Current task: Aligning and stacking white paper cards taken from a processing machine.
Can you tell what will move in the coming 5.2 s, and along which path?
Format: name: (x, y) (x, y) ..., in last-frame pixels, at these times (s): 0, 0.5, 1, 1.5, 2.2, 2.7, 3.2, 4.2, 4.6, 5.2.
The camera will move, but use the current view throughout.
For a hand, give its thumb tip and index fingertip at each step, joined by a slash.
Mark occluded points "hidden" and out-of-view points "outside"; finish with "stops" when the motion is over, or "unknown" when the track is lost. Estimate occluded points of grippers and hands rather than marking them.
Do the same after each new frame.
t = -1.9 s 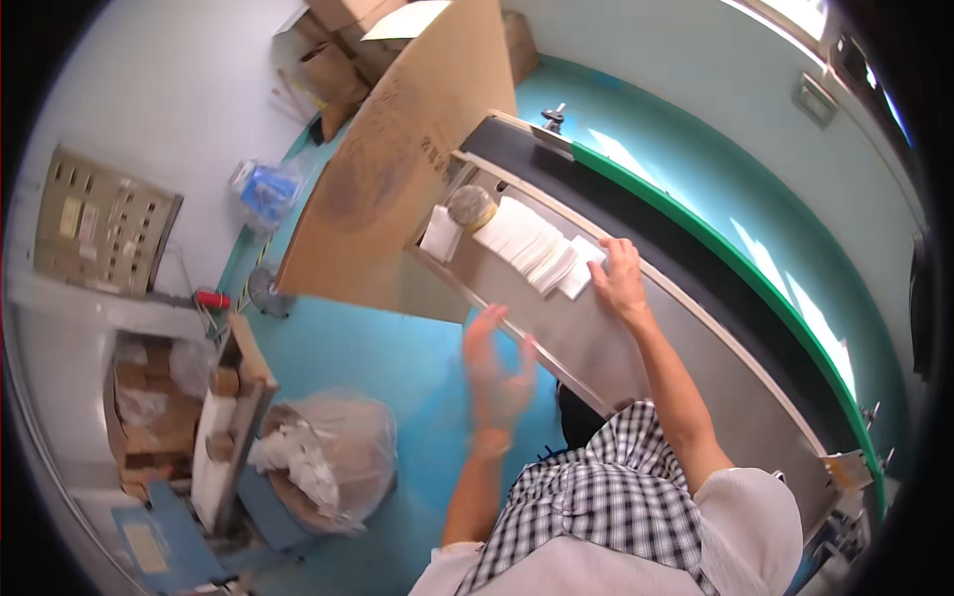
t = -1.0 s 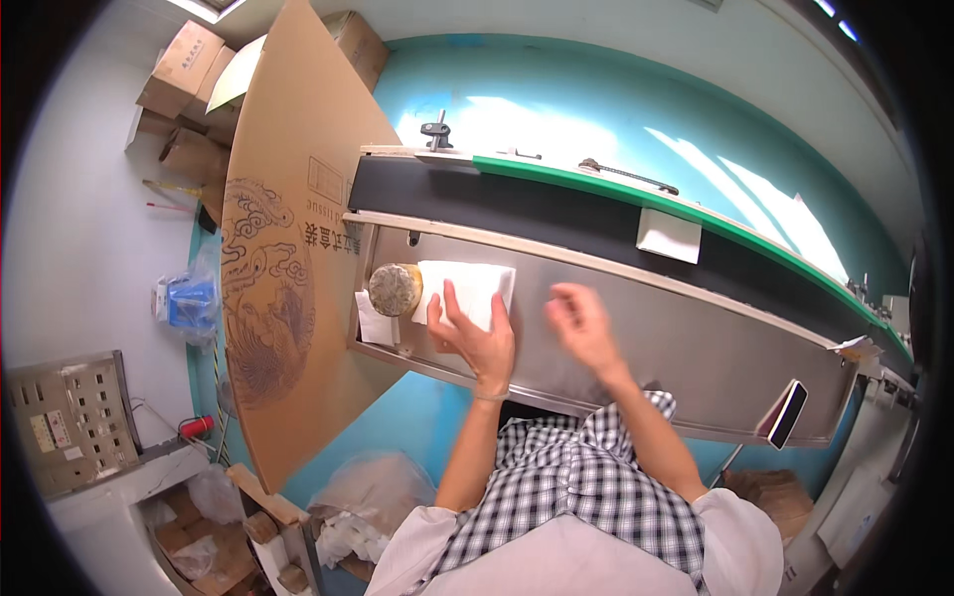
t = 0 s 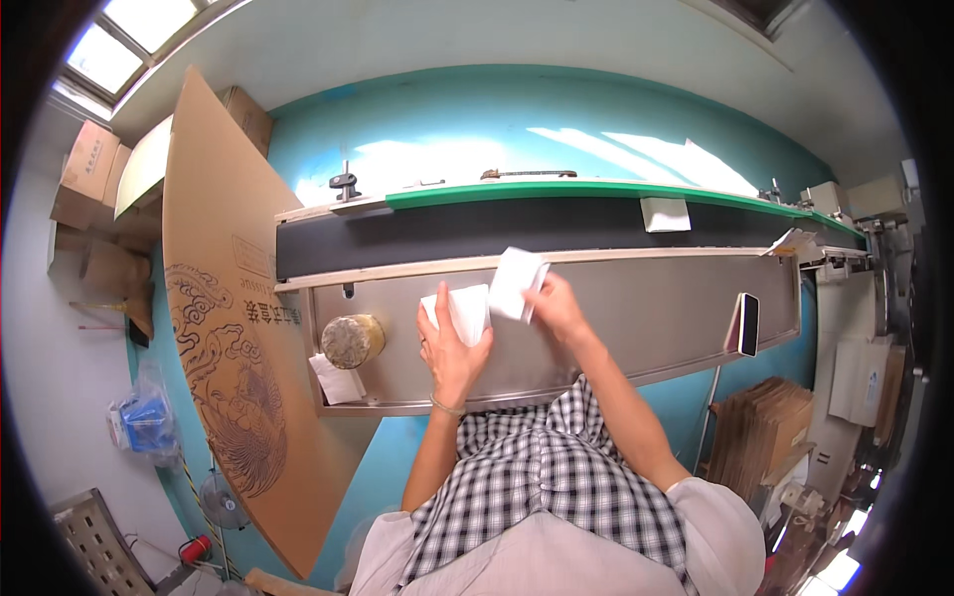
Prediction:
short stack of white folded paper: (459, 313) (524, 296) (522, 299) (519, 296) (519, 291) (519, 302) (521, 295) (539, 217) (539, 217) hidden
small white paper bundle: (516, 283) (757, 222) (757, 222) (757, 222) (757, 222) (757, 222) (757, 222) hidden hidden hidden
small white paper bundle: hidden hidden hidden (575, 226) (720, 225) (720, 225) (720, 225) (720, 225) (720, 225) hidden
left hand: (490, 330)/(439, 284) (536, 312)/(473, 268) (544, 318)/(469, 271) (533, 312)/(467, 272) (532, 308)/(488, 275) (525, 307)/(486, 275) (528, 310)/(495, 277) (510, 285)/(501, 257) (443, 475)/(429, 469) (495, 485)/(488, 489)
right hand: (522, 281)/(518, 274) (541, 286)/(532, 291) (535, 292)/(521, 293) (577, 248)/(571, 252) (557, 258)/(549, 265) (536, 298)/(529, 294) (527, 286)/(517, 284) (568, 337)/(570, 325) (648, 183)/(663, 182) (546, 290)/(543, 269)

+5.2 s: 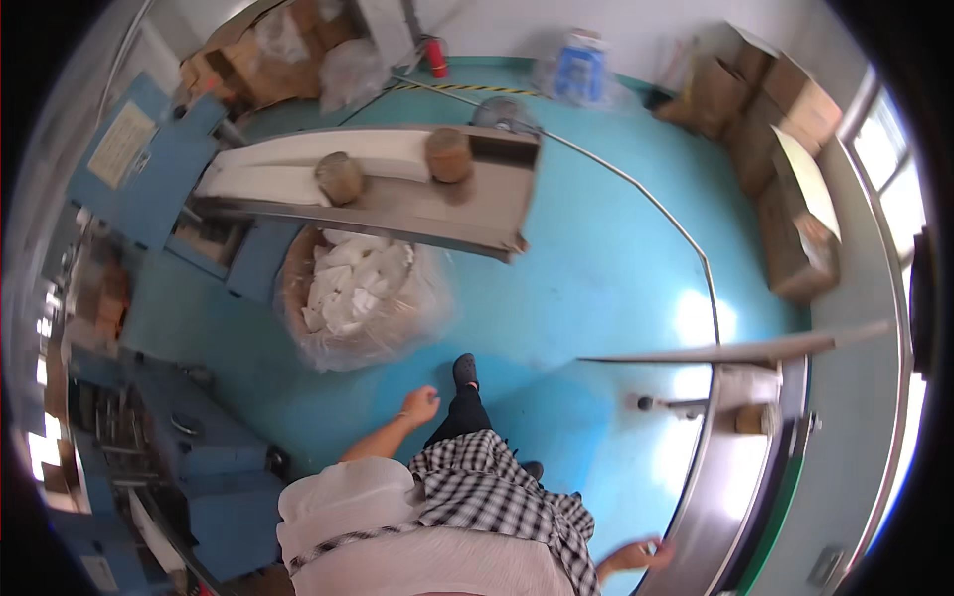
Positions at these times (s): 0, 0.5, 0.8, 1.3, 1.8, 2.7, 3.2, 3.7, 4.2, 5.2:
long row of white folded paper: (373, 149) (373, 149) (373, 149) (398, 143) (405, 144) (398, 151) (419, 137) (435, 120) (423, 111) (447, 48)
brown cylindrical weight: (447, 155) (447, 155) (465, 161) (481, 165) (506, 237) stops
gray cylindrical weight: (338, 177) (338, 177) (355, 187) (356, 205) stops
left hand: (437, 401)/(432, 392) (420, 204)/(394, 181) (381, 215)/(361, 181) (479, 213)/(471, 169) (396, 153)/(379, 141) (353, 156)/(332, 165) (390, 163)/(360, 163) (387, 182)/(361, 154) (397, 192)/(390, 140) (341, 66)/(321, 21)
right hand: (653, 507)/(672, 507) (488, 231)/(491, 191) (480, 190)/(482, 154) (476, 207)/(497, 146) (472, 179)/(492, 187) (484, 186)/(501, 185) (509, 198)/(537, 189) (545, 228)/(593, 202) (531, 213)/(554, 150) (489, 117)/(508, 50)

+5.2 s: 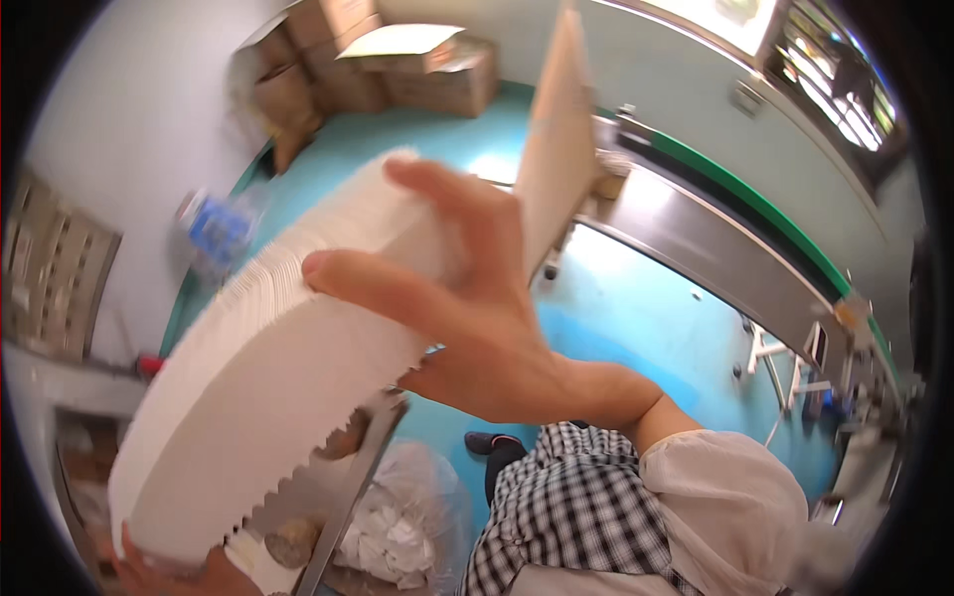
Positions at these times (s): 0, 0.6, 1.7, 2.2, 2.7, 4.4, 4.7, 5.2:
long row of white folded paper: (268, 365) (698, 261) (666, 236) (671, 231) (653, 233) (634, 235) (632, 234) (640, 229)
left hand: (212, 501)/(140, 507) (656, 268)/(646, 215) (730, 268)/(736, 236) (731, 269)/(735, 245) (719, 269)/(722, 244) (701, 266)/(702, 242) stops
right hand: (381, 341)/(334, 281) (733, 305)/(755, 272) (742, 265)/(735, 275) (730, 259)/(729, 264) (733, 255)/(727, 261) (712, 266)/(707, 271) (697, 255)/(700, 261) (701, 247)/(700, 253)

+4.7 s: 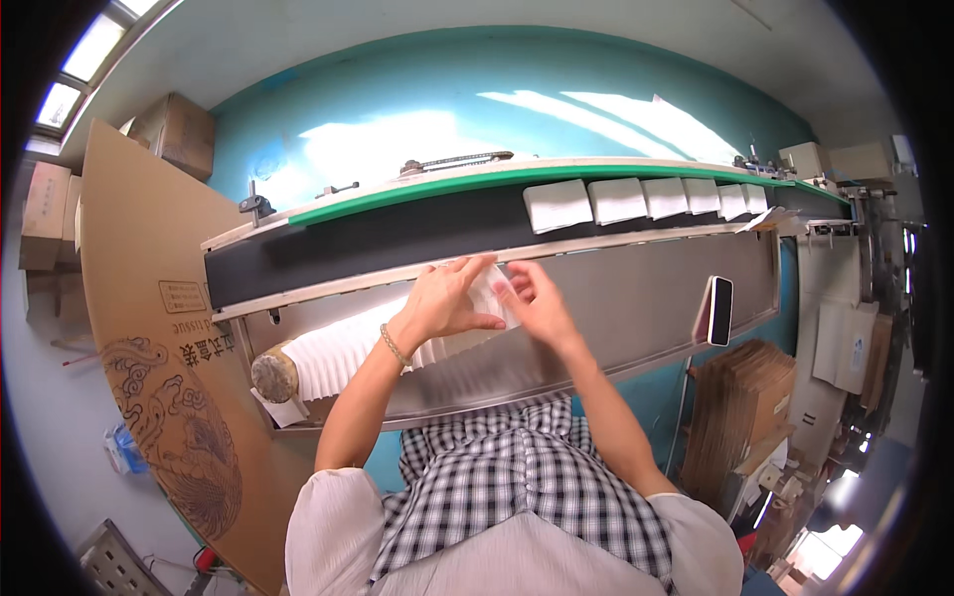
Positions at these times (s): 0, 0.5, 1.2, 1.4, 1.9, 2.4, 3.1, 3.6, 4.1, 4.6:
long row of white folded paper: (385, 340) (387, 341) (380, 344) (382, 343) (372, 342) (370, 348) (368, 343) (363, 344) stops
left hand: (499, 324)/(490, 268) (492, 330)/(481, 272) (474, 339)/(464, 277) (474, 336)/(458, 281) (464, 339)/(451, 276) (456, 343)/(444, 282) (438, 351)/(426, 295) (432, 352)/(417, 291) (427, 350)/(411, 290) (419, 353)/(402, 296)
right hand: (495, 286)/(508, 271) (496, 274)/(503, 265) (486, 301)/(487, 293) (478, 309)/(484, 296) (475, 298)/(479, 287) (463, 287)/(470, 276) (452, 318)/(455, 307) (430, 321)/(441, 302) (442, 290)/(443, 290) (472, 259)/(467, 263)

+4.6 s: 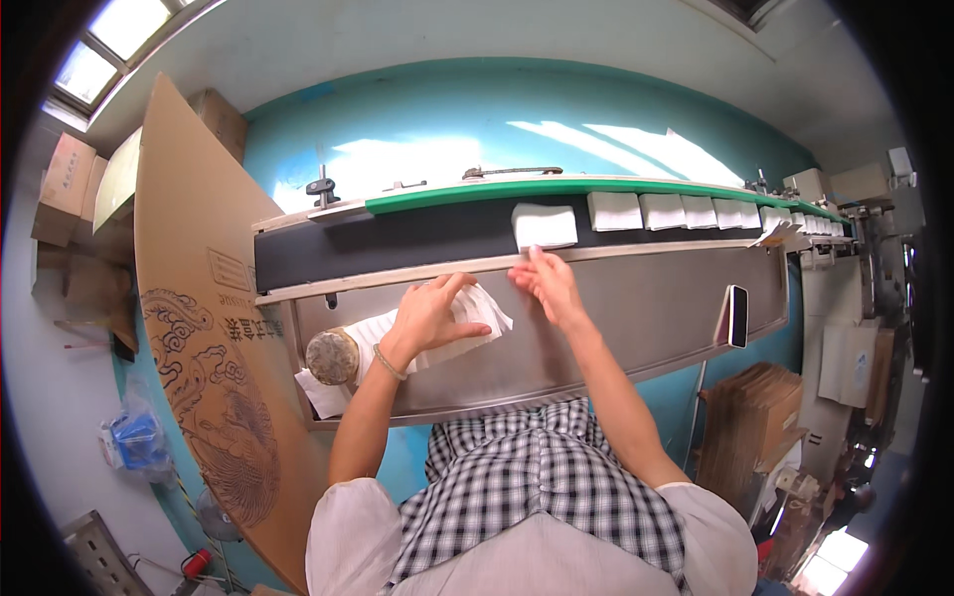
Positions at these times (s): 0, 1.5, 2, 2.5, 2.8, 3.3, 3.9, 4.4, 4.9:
long row of white folded paper: (425, 328) (419, 319) (408, 330) (401, 331) (407, 329) (403, 331) (399, 335) (399, 340) (415, 336)
left hand: (485, 333)/(469, 280) (465, 338)/(451, 282) (457, 344)/(443, 282) (448, 347)/(435, 288) (446, 346)/(432, 294) (442, 342)/(428, 286) (432, 337)/(413, 290) (405, 377)/(368, 374) (452, 343)/(390, 313)
right hand: (534, 251)/(525, 257) (478, 301)/(473, 297) (456, 310)/(459, 301) (446, 312)/(452, 303) (455, 314)/(455, 319) (459, 282)/(459, 284) (440, 293)/(441, 292) (427, 313)/(430, 301) (485, 274)/(482, 275)

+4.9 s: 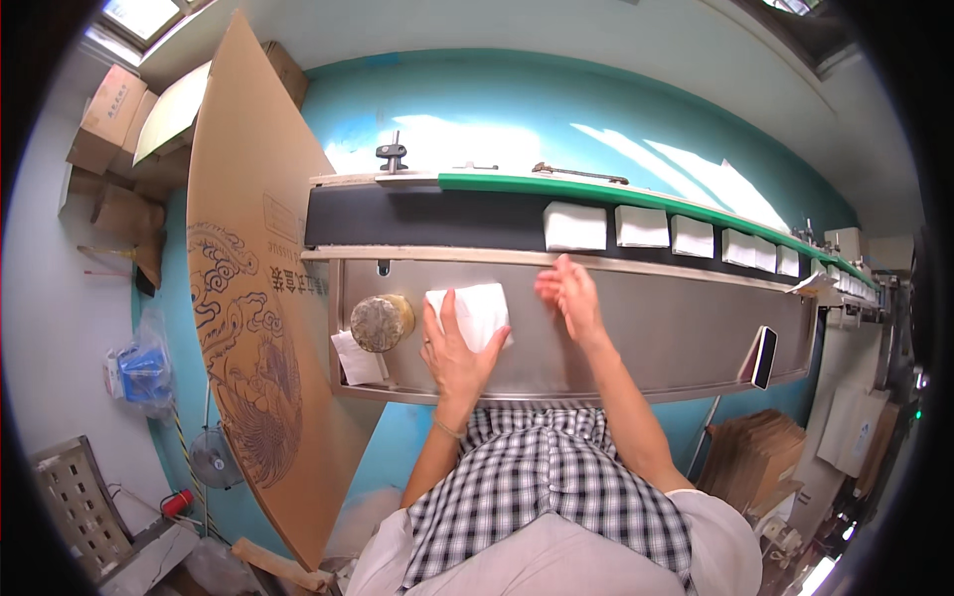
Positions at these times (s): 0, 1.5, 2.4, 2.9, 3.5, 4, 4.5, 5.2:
long row of white folded paper: (470, 317) (466, 306) (483, 306) (480, 305) (489, 204) hidden hidden hidden
brown cylindrical weight: hidden hidden hidden hidden hidden (356, 592) (356, 592) outside
left hand: (502, 331)/(447, 290) (493, 319)/(437, 282) (494, 318)/(455, 280) (484, 318)/(461, 283) (496, 286)/(493, 259) (476, 450)/(464, 449) outside outside
right hand: (545, 269)/(540, 269) (520, 293)/(517, 289) (501, 306)/(496, 301) (495, 300)/(490, 301) (524, 337)/(522, 333) (519, 375)/(513, 375) (397, 547)/(380, 553) outside/(311, 595)

